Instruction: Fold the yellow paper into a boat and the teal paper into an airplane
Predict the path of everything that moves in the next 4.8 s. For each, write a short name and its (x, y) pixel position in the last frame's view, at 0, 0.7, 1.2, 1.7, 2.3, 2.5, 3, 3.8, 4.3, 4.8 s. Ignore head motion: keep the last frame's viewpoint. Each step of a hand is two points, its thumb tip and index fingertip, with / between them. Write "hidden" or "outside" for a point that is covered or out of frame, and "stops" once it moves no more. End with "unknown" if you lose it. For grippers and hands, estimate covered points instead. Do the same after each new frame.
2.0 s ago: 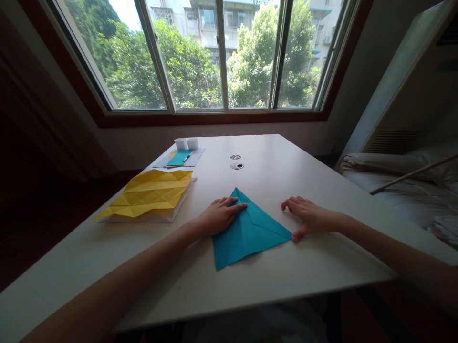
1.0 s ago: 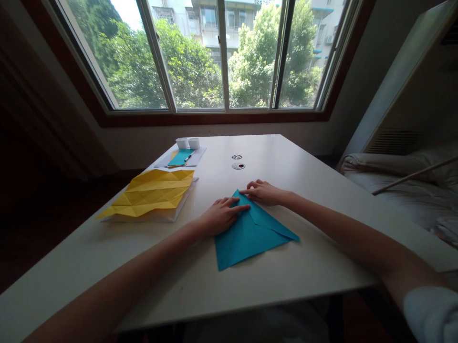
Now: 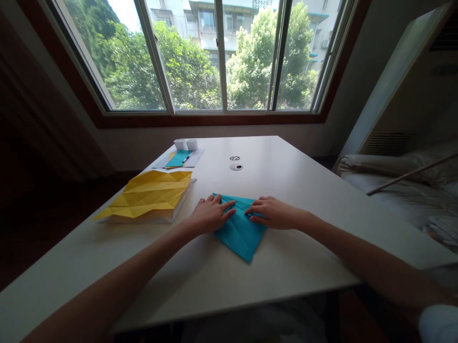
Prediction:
teal paper airplane sheet: (242, 225) (246, 207) (244, 202) (246, 204) (244, 203) (245, 204) (243, 203) stops
left hand: (235, 210)/(236, 201) (234, 217)/(239, 213) (239, 215)/(242, 213) (239, 226)/(246, 219) (241, 227)/(247, 219) (239, 232)/(251, 225) (234, 236)/(251, 229) unknown
right hand: (251, 221)/(245, 217) (254, 211)/(248, 202) (258, 216)/(248, 214) (259, 215)/(253, 211) (251, 215)/(249, 208) (251, 215)/(249, 206) (248, 204)/(255, 195) (258, 179)/(268, 178) (251, 207)/(245, 206) (247, 221)/(246, 206)

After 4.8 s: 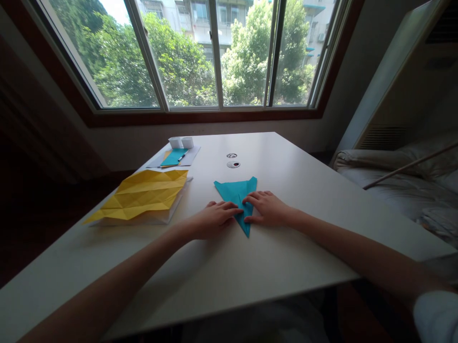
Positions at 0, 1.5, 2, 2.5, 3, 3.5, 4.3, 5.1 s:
teal paper airplane sheet: (239, 200) (266, 219) (267, 218) (271, 220) (271, 218) (263, 206) (248, 189) (249, 192)
left hand: (234, 219)/(244, 213) (236, 215)/(243, 211) (242, 222)/(245, 216) (251, 230)/(252, 214) (250, 225)/(251, 213) (229, 205)/(231, 199) (232, 208)/(228, 206) (237, 208)/(241, 209)
right hand: (244, 221)/(243, 204) (262, 202)/(262, 196) (265, 204)/(267, 196) (256, 204)/(260, 200) (257, 206)/(260, 195) (270, 187)/(269, 185) (245, 217)/(241, 208) (247, 215)/(243, 206)

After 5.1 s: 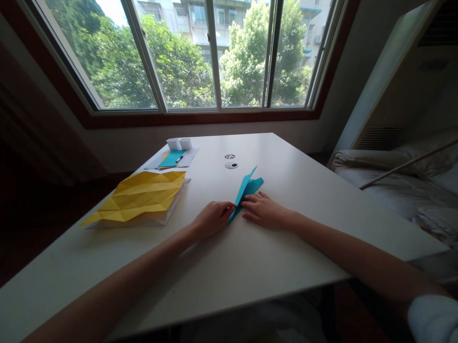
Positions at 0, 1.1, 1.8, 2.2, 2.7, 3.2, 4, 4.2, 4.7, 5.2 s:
teal paper airplane sheet: (245, 192) (250, 199) (251, 199) (251, 200) (248, 200) (244, 203) (241, 210) (246, 210) (254, 208) (257, 207)
left hand: (233, 209)/(237, 210) (243, 235)/(252, 233) unknown

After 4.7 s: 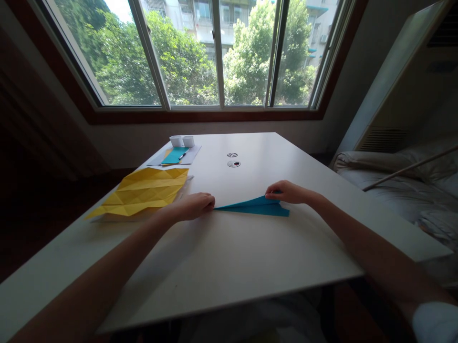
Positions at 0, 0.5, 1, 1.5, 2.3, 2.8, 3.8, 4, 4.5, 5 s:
teal paper airplane sheet: (258, 206) (261, 205) (260, 205) (254, 205) (252, 204) (250, 204) (250, 200) (251, 199) (250, 185) (247, 192)
left hand: (208, 207)/(208, 212) (252, 232)/(253, 212) (254, 231)/(249, 211) (254, 231)/(249, 211) (253, 232)/(247, 212) (241, 229)/(230, 208) (226, 208)/(232, 195) (227, 202)/(230, 201) (220, 195)/(219, 197) (233, 210)/(223, 217)
right hand: (267, 197)/(267, 200) (267, 196)/(266, 197) (267, 194)/(265, 195) (260, 205)/(251, 193) (255, 229)/(248, 205) (255, 225)/(249, 204) (260, 208)/(258, 191) (263, 212)/(257, 191) (272, 192)/(265, 182) (267, 185)/(265, 176)

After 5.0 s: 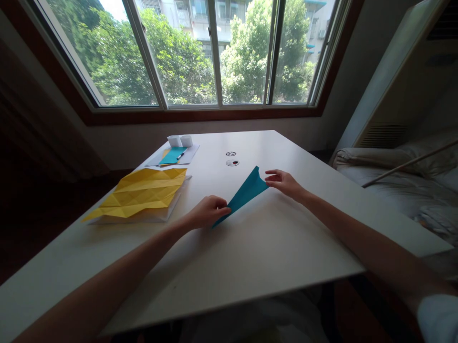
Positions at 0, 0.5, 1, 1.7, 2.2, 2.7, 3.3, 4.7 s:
teal paper airplane sheet: (245, 191) (239, 195) (241, 199) (245, 202) (247, 202) (248, 202) (248, 200) (246, 204)
left hand: (231, 209)/(221, 217) (237, 213)/(228, 222) (236, 210)/(230, 221) (239, 215)/(241, 210) (239, 226)/(248, 211) (250, 229)/(248, 208) (251, 231)/(242, 201) (259, 258)/(251, 227)
right hand: (265, 183)/(264, 174) (250, 222)/(239, 209) (249, 223)/(237, 211) (253, 217)/(242, 212) (255, 216)/(245, 213) (258, 216)/(246, 213) (259, 204)/(251, 201) (248, 215)/(238, 200)

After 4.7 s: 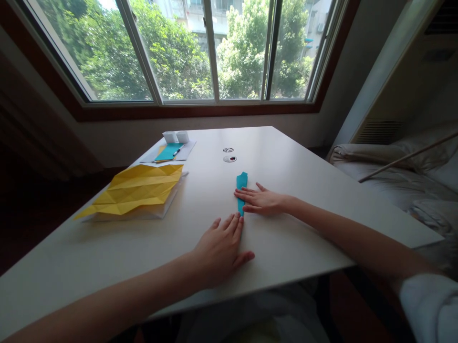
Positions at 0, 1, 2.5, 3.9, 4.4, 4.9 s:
teal paper airplane sheet: (241, 198) (242, 194) (238, 203) (245, 171) (242, 171) (246, 172)
left hand: (254, 252)/(246, 222) (229, 220)/(219, 222) (230, 203)/(233, 204) (213, 183)/(216, 192) (207, 174)/(211, 182) (212, 181)/(213, 188)
right hand: (243, 210)/(233, 195) (257, 196)/(252, 183) (242, 200)/(244, 201) (268, 171)/(266, 169) (267, 173)/(263, 171) (265, 174)/(265, 173)

